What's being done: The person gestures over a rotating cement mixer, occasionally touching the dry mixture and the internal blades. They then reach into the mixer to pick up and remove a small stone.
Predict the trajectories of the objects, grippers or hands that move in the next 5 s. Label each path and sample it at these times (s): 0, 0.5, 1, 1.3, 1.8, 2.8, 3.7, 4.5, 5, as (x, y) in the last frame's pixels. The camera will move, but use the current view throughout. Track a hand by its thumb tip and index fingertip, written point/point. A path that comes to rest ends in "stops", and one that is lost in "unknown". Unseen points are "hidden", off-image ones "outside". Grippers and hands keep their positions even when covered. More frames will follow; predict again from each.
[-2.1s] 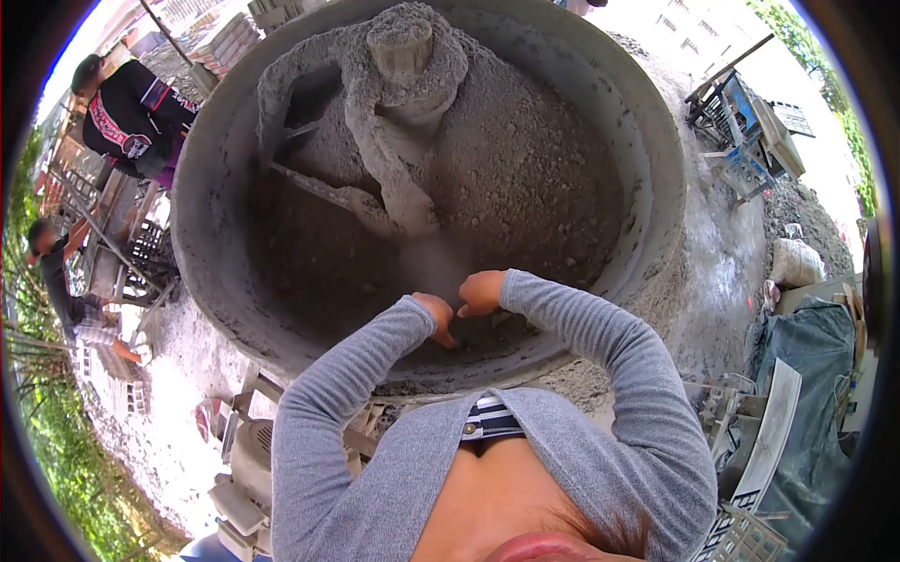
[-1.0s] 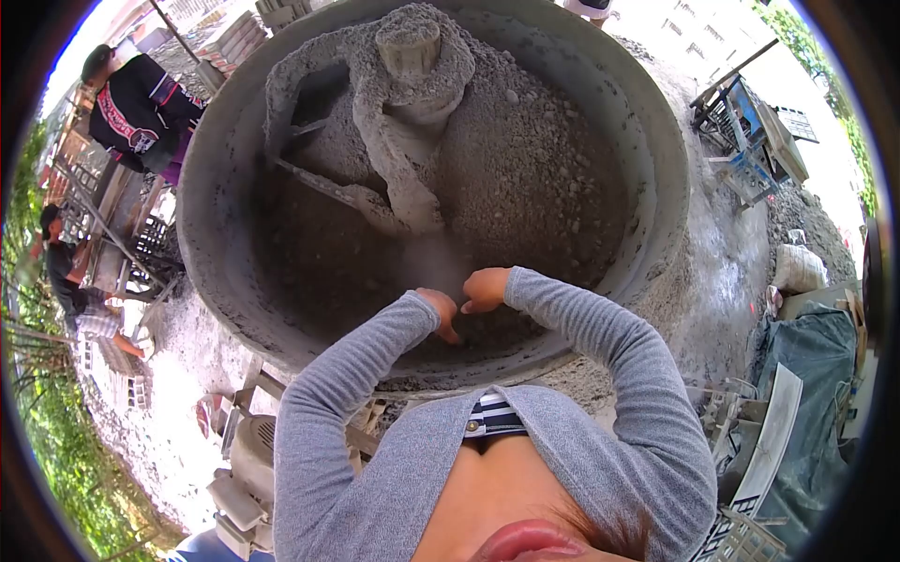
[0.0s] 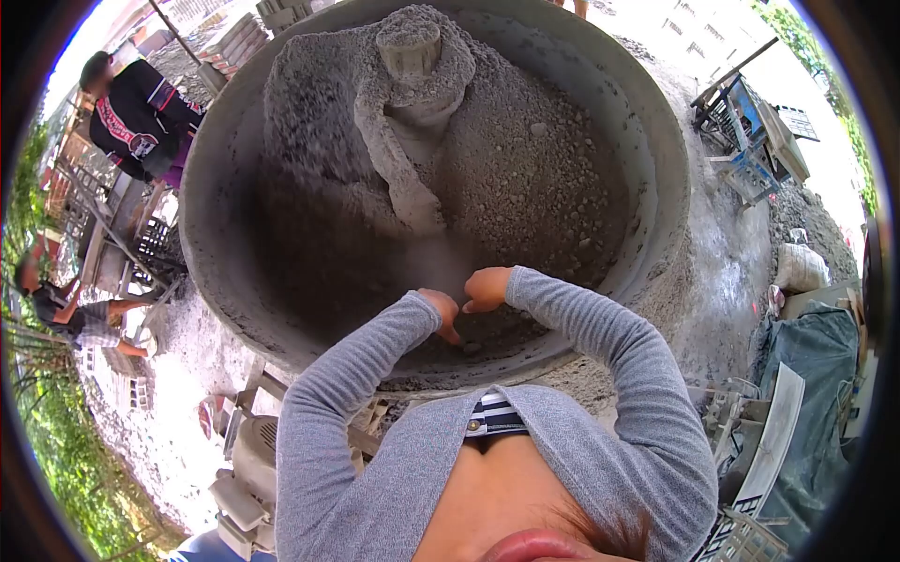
left hand: (453, 344)/(444, 317) (453, 344)/(444, 316) (454, 346)/(444, 319) (455, 346)/(443, 321) (455, 346)/(441, 322) (455, 347)/(442, 323) (456, 344)/(451, 305) (449, 317)/(448, 268) (460, 308)/(455, 250)
right hand: (468, 312)/(478, 300) (467, 314)/(479, 300) (468, 315)/(479, 303) (468, 315)/(478, 302) (468, 316)/(479, 303) (468, 316)/(479, 302) (468, 306)/(466, 285) (468, 299)/(472, 284) (467, 280)/(466, 253)

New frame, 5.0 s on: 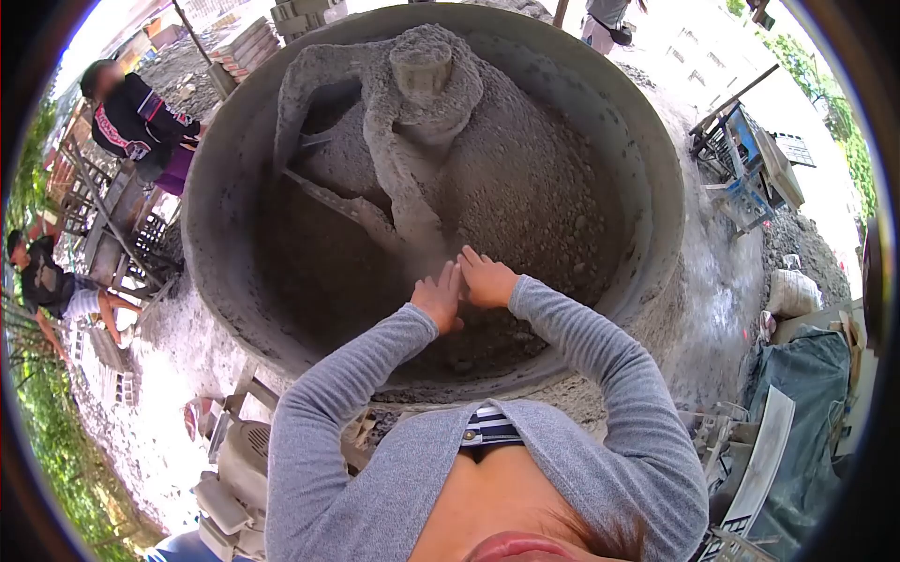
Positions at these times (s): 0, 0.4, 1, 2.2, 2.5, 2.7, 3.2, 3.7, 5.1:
left hand: (456, 324)/(454, 268) (465, 283)/(462, 225) (474, 282)/(473, 242) (443, 298)/(457, 259) (460, 284)/(483, 244) (469, 295)/(485, 273) (444, 297)/(458, 257) (445, 290)/(455, 258) (448, 322)/(452, 311)
right hand: (465, 297)/(465, 272) (453, 251)/(465, 211) (457, 240)/(461, 226) (460, 263)/(444, 220) (484, 225)/(497, 189) (471, 301)/(465, 290) (472, 294)/(467, 255) (472, 297)/(473, 275) (465, 329)/(471, 317)

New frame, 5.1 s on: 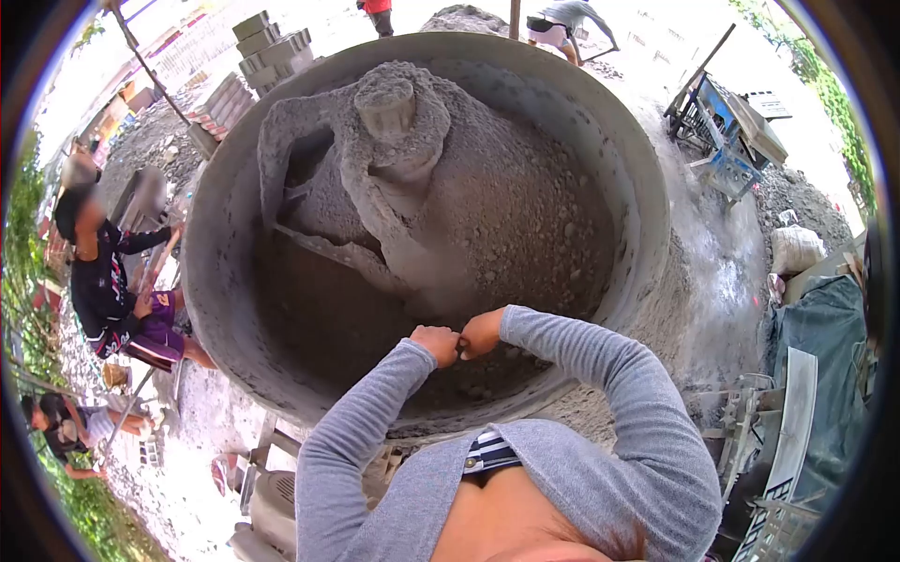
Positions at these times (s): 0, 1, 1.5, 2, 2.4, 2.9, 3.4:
right hand: (469, 357)/(474, 344) (468, 341)/(474, 325) (469, 338)/(477, 325) (468, 354)/(476, 343) (466, 362)/(475, 352) stops

